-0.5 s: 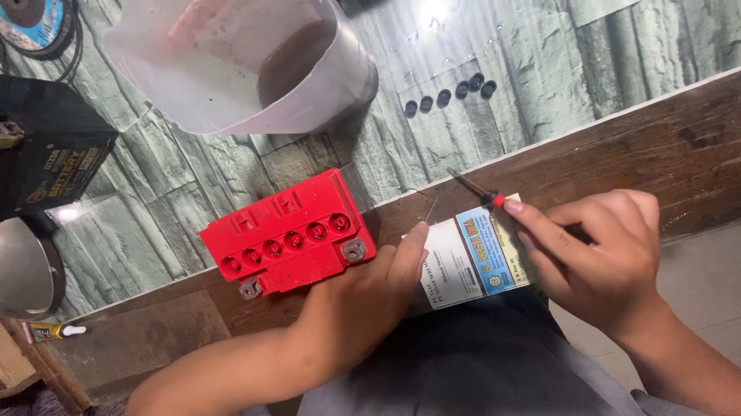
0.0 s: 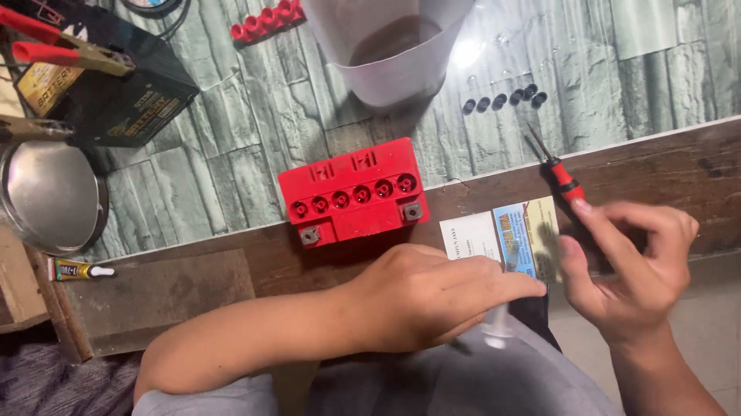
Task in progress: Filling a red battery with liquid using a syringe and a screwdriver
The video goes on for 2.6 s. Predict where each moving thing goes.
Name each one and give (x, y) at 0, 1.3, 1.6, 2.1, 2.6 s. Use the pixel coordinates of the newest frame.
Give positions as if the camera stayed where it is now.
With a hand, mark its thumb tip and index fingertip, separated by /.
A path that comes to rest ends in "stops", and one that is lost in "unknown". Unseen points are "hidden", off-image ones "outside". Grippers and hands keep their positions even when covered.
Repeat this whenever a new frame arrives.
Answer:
red and black screwdriver: (565, 183) (554, 315) stops
thin clear syringe: (502, 298) (418, 171) stops
left hand: (495, 298)/(532, 286) (382, 199)/(391, 193) (384, 202)/(390, 192) (384, 191)/(387, 193) (374, 195)/(383, 194)
right hand: (571, 238)/(579, 211) (418, 162)/(407, 141) (414, 165)/(404, 142) (404, 167)/(397, 147) (416, 160)/(400, 132)

